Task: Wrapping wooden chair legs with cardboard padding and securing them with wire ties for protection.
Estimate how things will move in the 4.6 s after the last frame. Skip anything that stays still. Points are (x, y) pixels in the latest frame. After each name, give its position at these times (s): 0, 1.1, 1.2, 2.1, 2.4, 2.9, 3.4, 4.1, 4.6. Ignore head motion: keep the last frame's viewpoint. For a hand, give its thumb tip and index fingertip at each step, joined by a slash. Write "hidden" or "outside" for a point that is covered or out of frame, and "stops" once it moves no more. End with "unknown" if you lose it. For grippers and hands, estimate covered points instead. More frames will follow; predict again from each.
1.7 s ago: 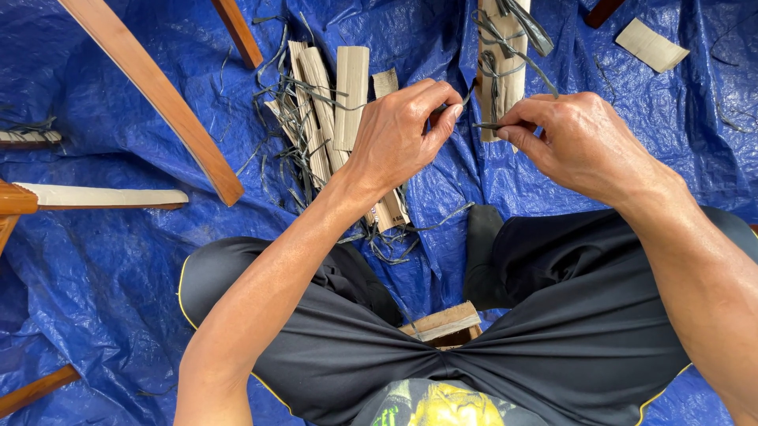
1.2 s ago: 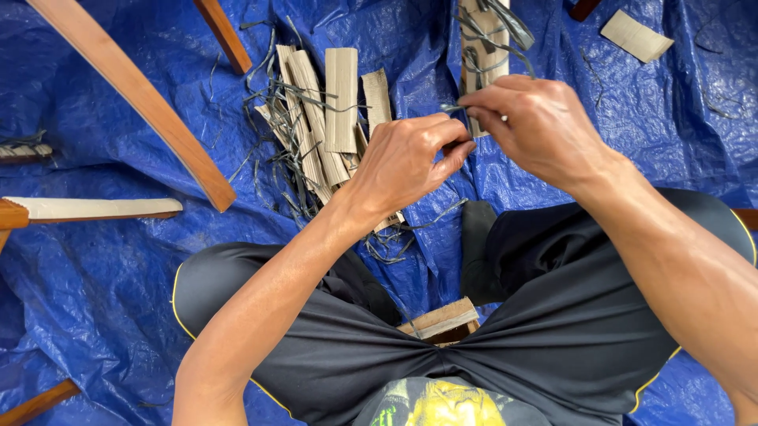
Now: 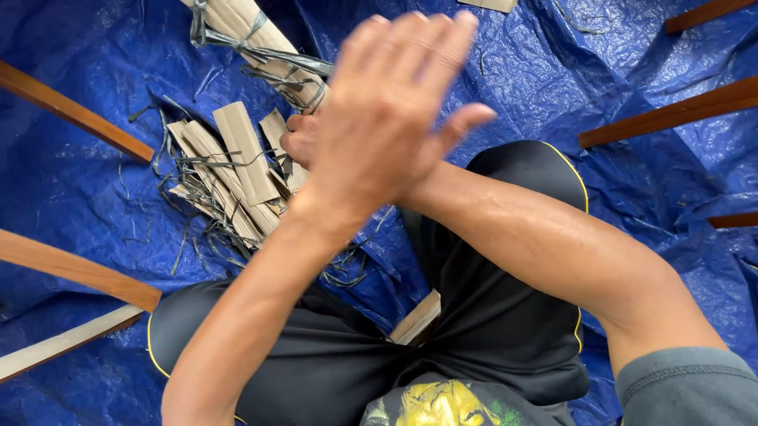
dark grey plastic tie string: hidden (292, 155) (301, 151) (294, 127) (292, 126) (261, 127) (256, 132) (277, 136) (295, 126)
left hand: (488, 116)/(455, 22) (312, 146)/(303, 147) (310, 129)/(313, 144) (275, 112)/(287, 117) (271, 110)/(284, 112) (288, 133)/(294, 136) (279, 129)/(260, 117) (291, 126)/(290, 115) (314, 119)/(307, 114)
right hand: (314, 145)/(313, 141) (320, 151)/(313, 136) (325, 146)/(317, 137) (333, 129)/(352, 124) (329, 126)/(340, 120) (290, 119)/(297, 108) (300, 127)/(305, 117) (302, 123)/(312, 114) (328, 118)/(325, 111)

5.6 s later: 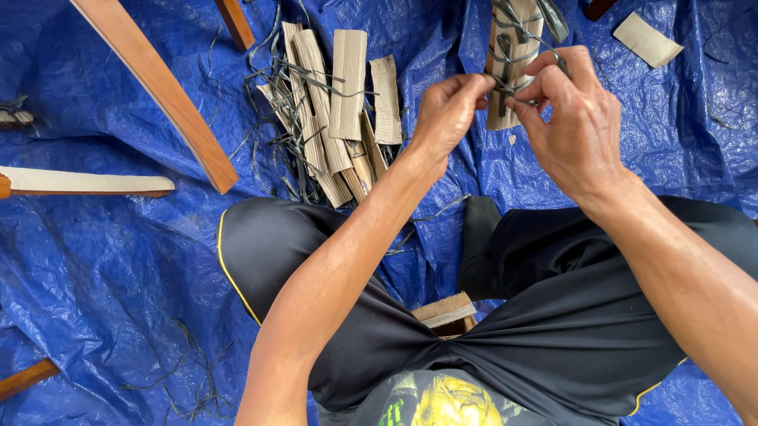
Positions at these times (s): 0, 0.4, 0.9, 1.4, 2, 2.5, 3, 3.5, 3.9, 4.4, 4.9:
dark grey plastic tie string: (507, 89) (497, 102) stops
dark grey plastic tie string: hidden hidden hidden hidden hidden hidden (503, 99) (511, 104) (584, 29) outside outside
left hand: (491, 81)/(495, 92) (476, 64)/(475, 68) (382, 122)/(376, 116) (401, 166)/(375, 157) (393, 161)/(374, 164) (404, 120)/(399, 96) (477, 171)/(490, 148) (473, 170)/(487, 151) (411, 102)/(414, 83) outside outside
right hand: (513, 102)/(531, 101) (524, 103)/(553, 98) (503, 89)/(503, 94) (719, 27)/(648, 73) (701, 17)/(683, 23) (531, 28)/(520, 41) (489, 39)/(463, 39) (517, 12)/(478, 40) outside outside outside

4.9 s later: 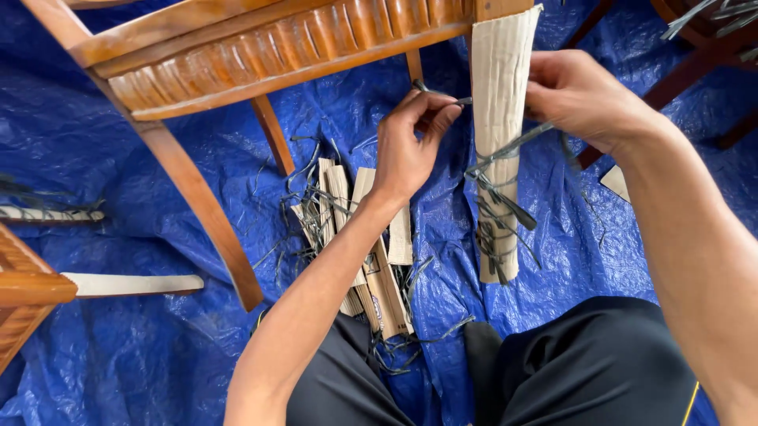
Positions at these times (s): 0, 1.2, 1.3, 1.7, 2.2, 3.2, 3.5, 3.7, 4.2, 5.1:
dark grey plastic tie string: (464, 101) (494, 109) (488, 117) (482, 132) (490, 137) (495, 102) (495, 98) (495, 96) (500, 96) (489, 99)
left hand: (461, 111)/(456, 102) (482, 132)/(474, 92) (492, 139)/(483, 94) (522, 139)/(497, 82) (463, 119)/(492, 95) (445, 99)/(452, 95) (430, 84)/(435, 79) (428, 78)/(429, 74) (431, 87)/(439, 85) (486, 113)/(483, 108)
right hand: (503, 90)/(495, 93) (519, 113)/(524, 105) (517, 108)/(526, 103) (498, 125)/(484, 110) (506, 116)/(490, 120) (526, 110)/(538, 119) (539, 109)/(555, 125) (544, 105)/(558, 118) (524, 105)/(533, 98) (495, 100)/(499, 97)

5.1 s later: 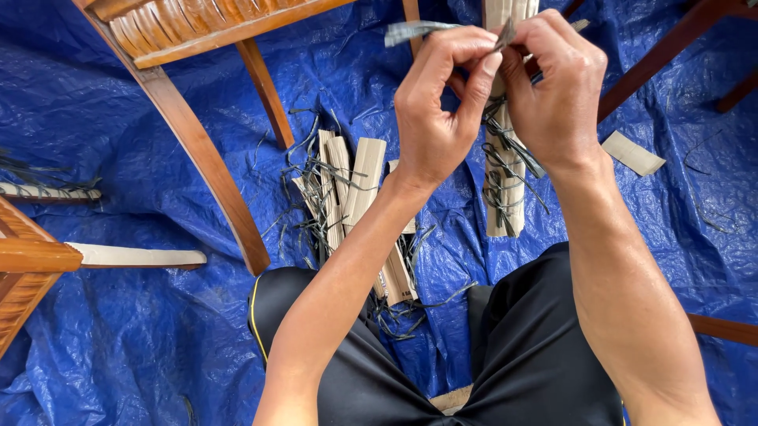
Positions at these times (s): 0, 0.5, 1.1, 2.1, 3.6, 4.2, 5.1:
dark grey plastic tie string: (497, 41) (495, 49) (506, 43) (495, 37) (510, 59) (527, 81) (527, 81)
left hand: (495, 54)/(491, 48) (483, 41)/(462, 49) (495, 49)/(493, 34) (480, 26)/(483, 29) (463, 23)/(465, 25) (443, 38)/(447, 33) (371, 214)/(379, 198)
right hand: (503, 45)/(508, 40) (508, 36)/(512, 56) (508, 47)/(518, 40) (502, 44)/(520, 47) (530, 69)/(549, 79) (584, 76)/(579, 60) (562, 105)/(555, 104)

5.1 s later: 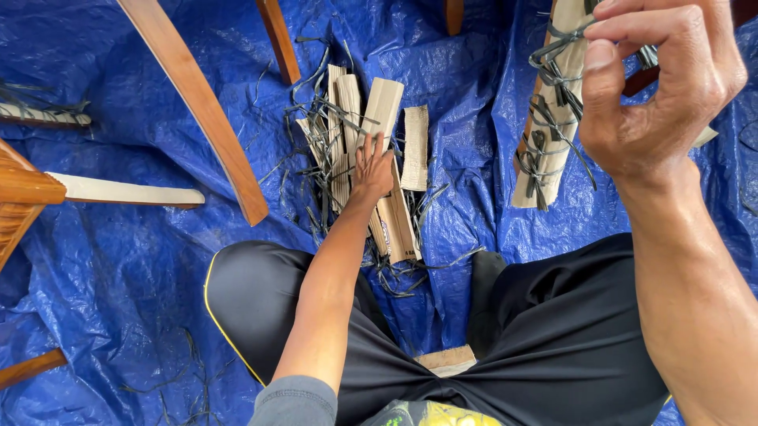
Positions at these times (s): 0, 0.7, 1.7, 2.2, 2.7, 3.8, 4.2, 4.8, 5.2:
dark grey plastic tie string: hidden hidden (642, 132) outside (714, 10) outside outside outside outside
left hand: (379, 174)/(388, 157) (412, 97)/(409, 71) outside outside outside outside outside outside outside
right hand: (623, 53)/(614, 51) (608, 26)/(596, 24) outside outside outside outside outside outside outside

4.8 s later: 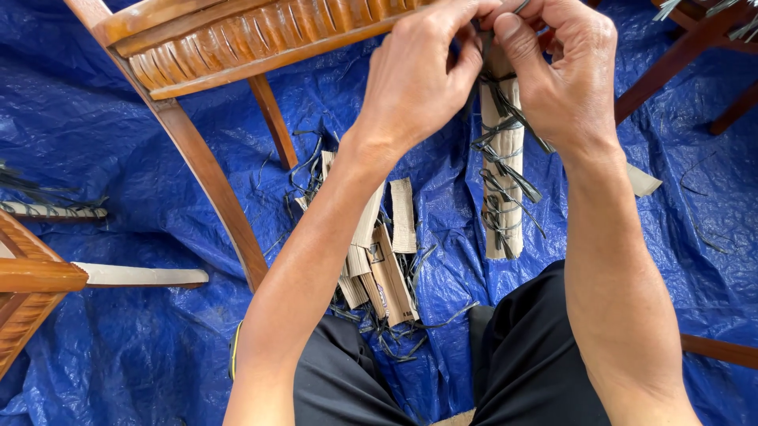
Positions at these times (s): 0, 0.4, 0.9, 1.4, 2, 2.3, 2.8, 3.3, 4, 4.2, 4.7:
dark grey plastic tie string: (497, 30) (501, 33) (504, 29) (502, 19) (501, 17) (503, 16) (502, 16) (480, 26) (488, 20) (477, 28) (471, 34)
left hand: (478, 34)/(484, 11) (488, 25)/(473, 34) (482, 12)/(489, 35) (441, 15)/(447, 17) (440, 12)/(442, 15) (438, 16)/(441, 18) (435, 17)/(440, 18) (443, 47)/(441, 50) (485, 16)/outside (480, 34)/(477, 10) (446, 6)/(440, 21)
right hand: (498, 17)/(498, 23) (523, 33)/(509, 23) (499, 23)/(503, 25) (538, 4)/(553, 16) (536, 2)/(541, 20) (525, 6)/(532, 14) (528, 20)/(541, 26) (511, 8)/(522, 10) (488, 19)/(495, 22) (498, 13)/(494, 10) (496, 18)/(489, 25)

